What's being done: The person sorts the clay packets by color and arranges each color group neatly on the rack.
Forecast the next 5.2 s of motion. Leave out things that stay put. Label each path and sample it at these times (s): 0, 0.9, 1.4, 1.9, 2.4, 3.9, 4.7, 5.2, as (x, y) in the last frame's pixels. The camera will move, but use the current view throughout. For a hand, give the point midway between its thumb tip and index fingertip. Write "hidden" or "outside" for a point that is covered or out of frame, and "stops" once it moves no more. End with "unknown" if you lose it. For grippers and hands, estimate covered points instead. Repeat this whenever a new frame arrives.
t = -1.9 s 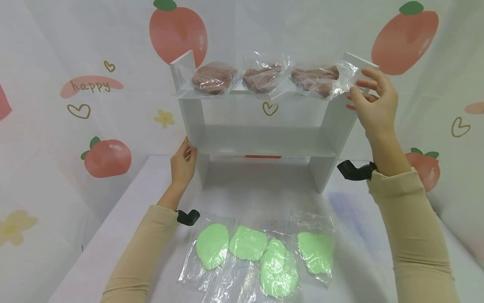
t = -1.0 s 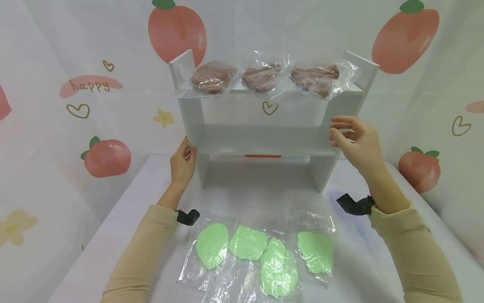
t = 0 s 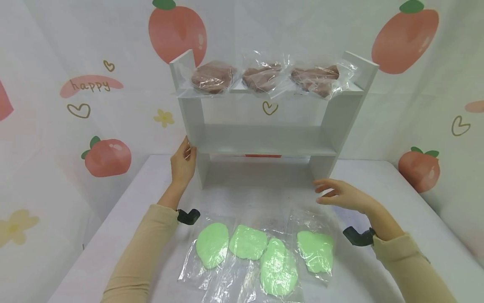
green clay packet, angular piece: (316, 252) (316, 252) (316, 251) (312, 249) (307, 241) (283, 209) (262, 186) (253, 172)
right hand: (315, 194) (320, 219) (320, 225) (313, 218) (306, 214) (289, 194) (271, 176) (261, 161)

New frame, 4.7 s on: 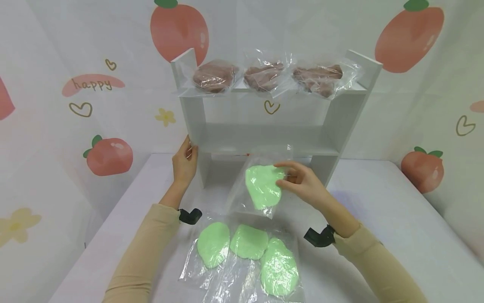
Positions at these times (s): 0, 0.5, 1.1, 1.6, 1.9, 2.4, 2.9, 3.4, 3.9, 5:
green clay packet, angular piece: (264, 186) (254, 171) (239, 154) (231, 147) (225, 143) (219, 140) stops
right hand: (273, 176) (263, 161) (247, 142) (236, 138) (231, 135) (225, 134) (225, 134) (223, 135) (234, 144) (272, 201)

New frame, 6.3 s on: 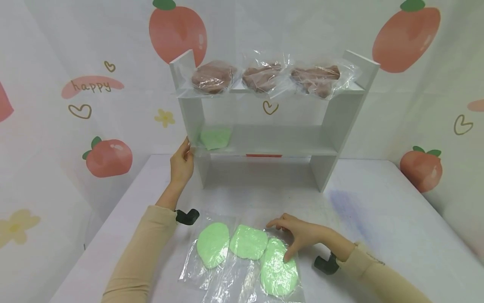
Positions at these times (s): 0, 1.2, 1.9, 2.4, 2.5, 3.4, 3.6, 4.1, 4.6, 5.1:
green clay packet, long oval piece: (278, 268) (280, 261) (284, 238) (289, 220) (289, 217) (294, 191) (294, 186) (288, 178) (280, 165) (273, 153)
right hand: (273, 246) (276, 240) (281, 222) (287, 208) (289, 204) (300, 181) (301, 177) (295, 171) (288, 161) (281, 149)

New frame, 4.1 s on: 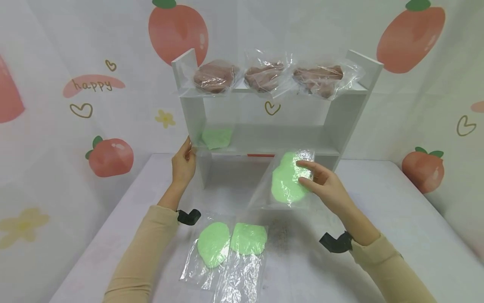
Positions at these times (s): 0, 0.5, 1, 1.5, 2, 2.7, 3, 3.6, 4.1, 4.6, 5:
green clay packet, long oval piece: (290, 178) (282, 166) (275, 153) (267, 144) (259, 140) (249, 140) stops
right hand: (297, 172) (290, 162) (283, 150) (273, 139) (264, 136) (256, 135) (254, 136) (261, 136) (268, 145) (270, 172) (267, 201)

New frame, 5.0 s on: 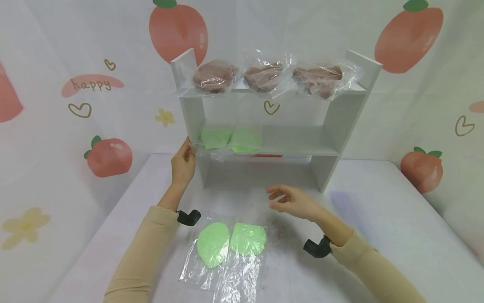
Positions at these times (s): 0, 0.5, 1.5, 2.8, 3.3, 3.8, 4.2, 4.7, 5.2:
green clay packet, squarish piece: (248, 239) (248, 239) (248, 238) (258, 214) (268, 201) (277, 188) (284, 180) (296, 166) (304, 152)
right hand: (266, 201) (263, 220) (253, 236) (264, 208) (275, 195) (287, 183) (298, 175) (305, 172) (313, 157)

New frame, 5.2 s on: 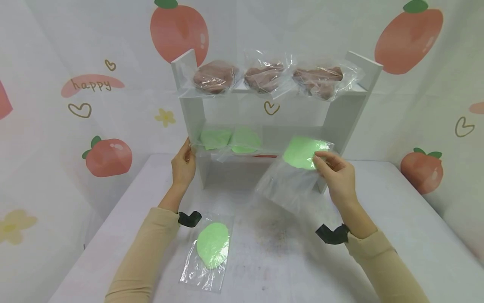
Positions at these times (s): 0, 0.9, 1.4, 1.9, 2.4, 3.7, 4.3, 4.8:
green clay packet, squarish piece: (304, 153) (296, 139) (290, 137) (281, 135) (276, 134) stops
right hand: (313, 157) (301, 140) (294, 137) (291, 137) (289, 137) (293, 162) (279, 186) (259, 204)

